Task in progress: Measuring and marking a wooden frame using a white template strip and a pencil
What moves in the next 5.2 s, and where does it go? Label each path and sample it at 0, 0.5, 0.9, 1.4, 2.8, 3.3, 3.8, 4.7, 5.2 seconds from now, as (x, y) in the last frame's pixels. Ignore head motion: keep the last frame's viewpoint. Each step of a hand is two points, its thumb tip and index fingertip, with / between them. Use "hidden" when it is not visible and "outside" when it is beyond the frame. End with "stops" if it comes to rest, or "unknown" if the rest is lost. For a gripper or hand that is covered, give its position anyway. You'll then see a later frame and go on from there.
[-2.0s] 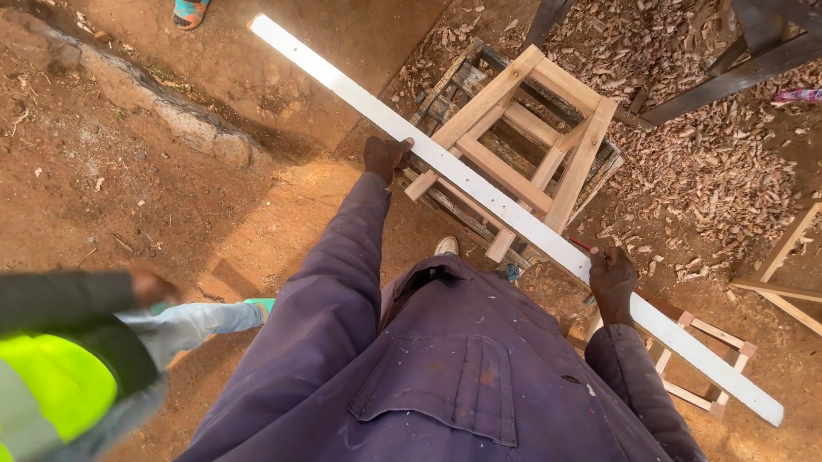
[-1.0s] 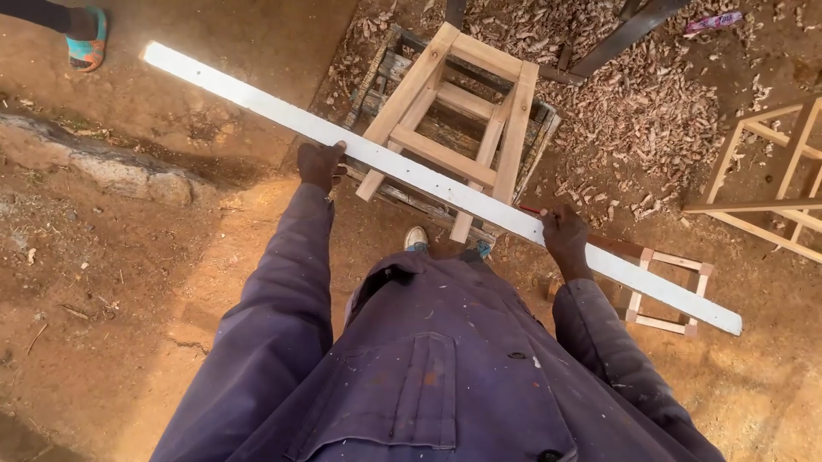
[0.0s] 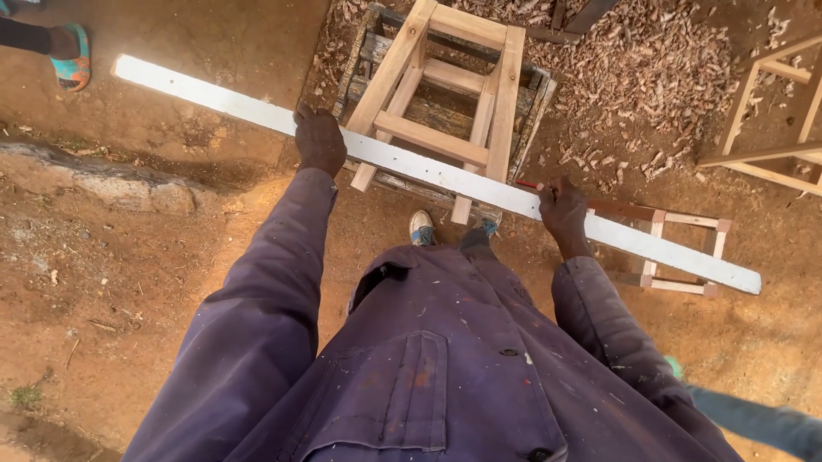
long white template strip: (437, 173) (441, 174) (452, 178) (453, 178) (468, 183) (469, 179) (489, 184) (476, 178) (477, 179)
red pencil: (529, 186) (531, 185) (528, 185) (530, 187) (562, 172) (458, 236) (460, 221) (463, 194) (459, 195)
left hand: (334, 141)/(321, 119) (388, 153)/(333, 123) (388, 160)/(328, 115) (380, 150)/(358, 126) (425, 173)/(369, 136) (419, 168)/(391, 144) (420, 167)/(446, 152) (417, 158)/(444, 150) (420, 161)/(446, 152)
right hand: (545, 183)/(547, 189) (543, 184)/(546, 188) (539, 183)/(548, 191) (541, 185)/(551, 198) (577, 176)/(578, 183) (473, 227)/(477, 232) (458, 179)/(446, 187) (467, 177)/(471, 178) (467, 181)/(463, 179)

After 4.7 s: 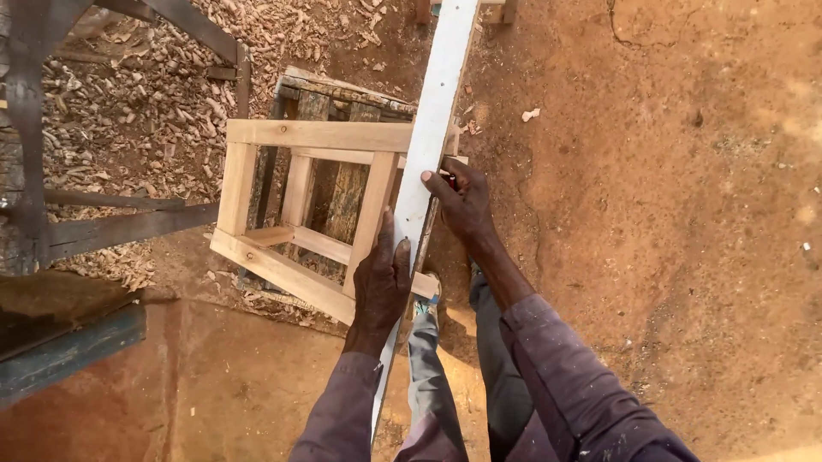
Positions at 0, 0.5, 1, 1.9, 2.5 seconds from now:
long white template strip: (424, 160) (424, 158) (433, 154) (436, 153) (421, 187)
right hand: (424, 174)/(423, 166) (428, 171)/(425, 175) (434, 160)/(438, 178) (438, 161)/(446, 191) (428, 166)/(459, 191)

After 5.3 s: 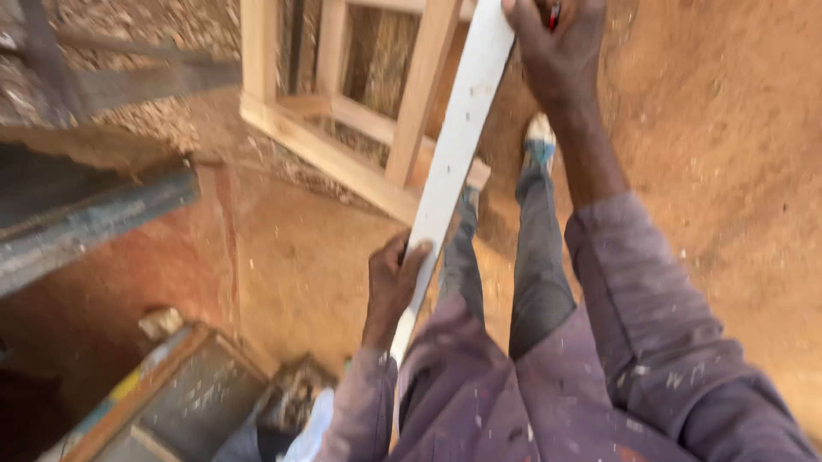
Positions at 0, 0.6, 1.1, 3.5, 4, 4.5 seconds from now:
long white template strip: (473, 96) (484, 35) (497, 16) (464, 105) (464, 107) (484, 86)
red pencil: (552, 17) outside outside hidden hidden outside
left hand: (425, 243)/(428, 242) (430, 246)/(434, 247) (428, 245)/(429, 247) (424, 248)/(421, 250) (426, 247)/(422, 247) (437, 248)/(409, 240)

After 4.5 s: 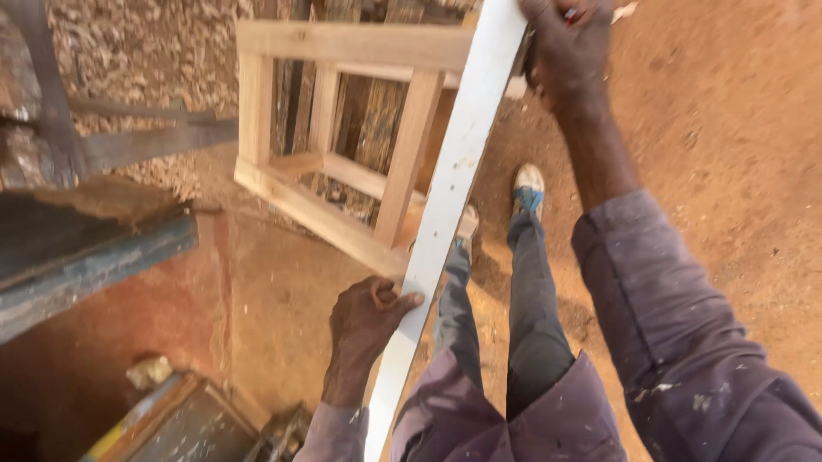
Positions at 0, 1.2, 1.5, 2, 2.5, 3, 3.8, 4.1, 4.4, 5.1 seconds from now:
long white template strip: (465, 141) (499, 86) (495, 87) (499, 87) (501, 80) (500, 90) (479, 149) stops
red pencil: (570, 14) (584, 18) (608, 63) (582, 154) (574, 60) (574, 75) (483, 296) (464, 308) (486, 261) (475, 279)
left hand: (421, 296)/(397, 285) (425, 286)/(482, 189) (434, 299)/(484, 191) (426, 281)/(485, 191) (427, 269)/(485, 189) (420, 267)/(486, 192) (425, 265)/(481, 191) stops
right hand: outside outside/(536, 26) (618, 7)/(588, 22) (623, 82)/(567, 111) (567, 70)/(573, 45) (575, 86)/(574, 72) (483, 291)/(476, 287) (466, 307)/(454, 296) (496, 267)/(489, 256) (476, 295)/(475, 276)

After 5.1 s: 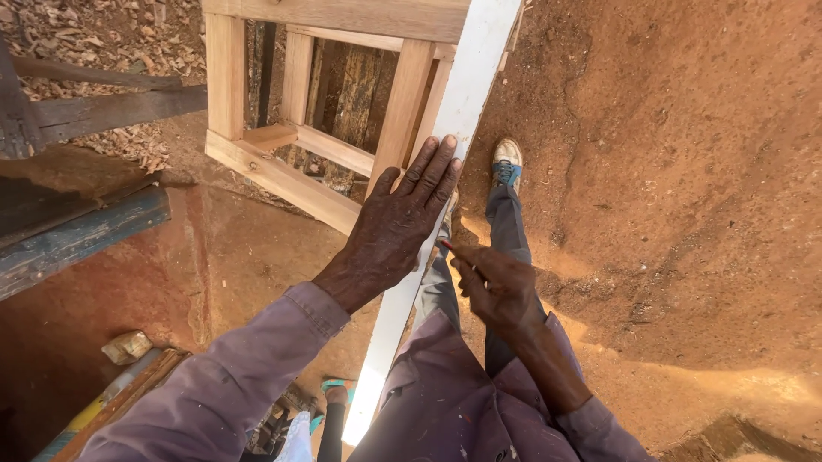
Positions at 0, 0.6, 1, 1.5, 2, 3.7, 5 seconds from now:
long white template strip: (456, 126) (453, 129) (454, 125) (457, 127) (459, 126) (391, 175) hidden
red pencil: (453, 252) (440, 275) (436, 300) (431, 299) hidden hidden hidden
light wooden stool frame: (331, 98) (331, 98) (331, 98) (331, 98) (331, 98) (331, 98) (298, 115)
left hand: (404, 232)/(460, 163) (400, 235)/(457, 162) (401, 236)/(458, 161) (399, 233)/(460, 160) (406, 235)/(462, 161) (413, 185)/(367, 189) (318, 202)/(330, 209)
right hand: (454, 266)/(453, 249) (449, 306)/(438, 286) (445, 327)/(435, 313) (437, 328)/(431, 304) (440, 340)/(423, 320) unknown

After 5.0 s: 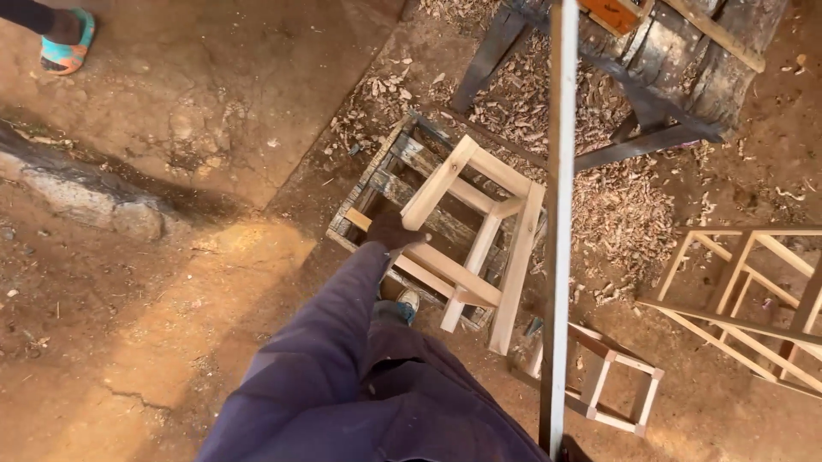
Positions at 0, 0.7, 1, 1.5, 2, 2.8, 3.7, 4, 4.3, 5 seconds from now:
long white template strip: hidden (592, 319) (605, 307) (581, 319) (499, 338) (443, 260) (512, 294) (527, 295) (526, 288) (458, 260)
light wooden stool frame: (475, 237) (444, 222) (450, 227) (473, 248) (479, 258) stops
left hand: (432, 241)/(407, 225) (491, 263)/(473, 264) (504, 288)/(493, 275) (520, 314)/(505, 302) (425, 372)/(419, 379) (366, 344)/(357, 350) (389, 387)/(385, 388) (389, 390)/(387, 396) (388, 389)/(372, 412) (347, 274)/(352, 285)

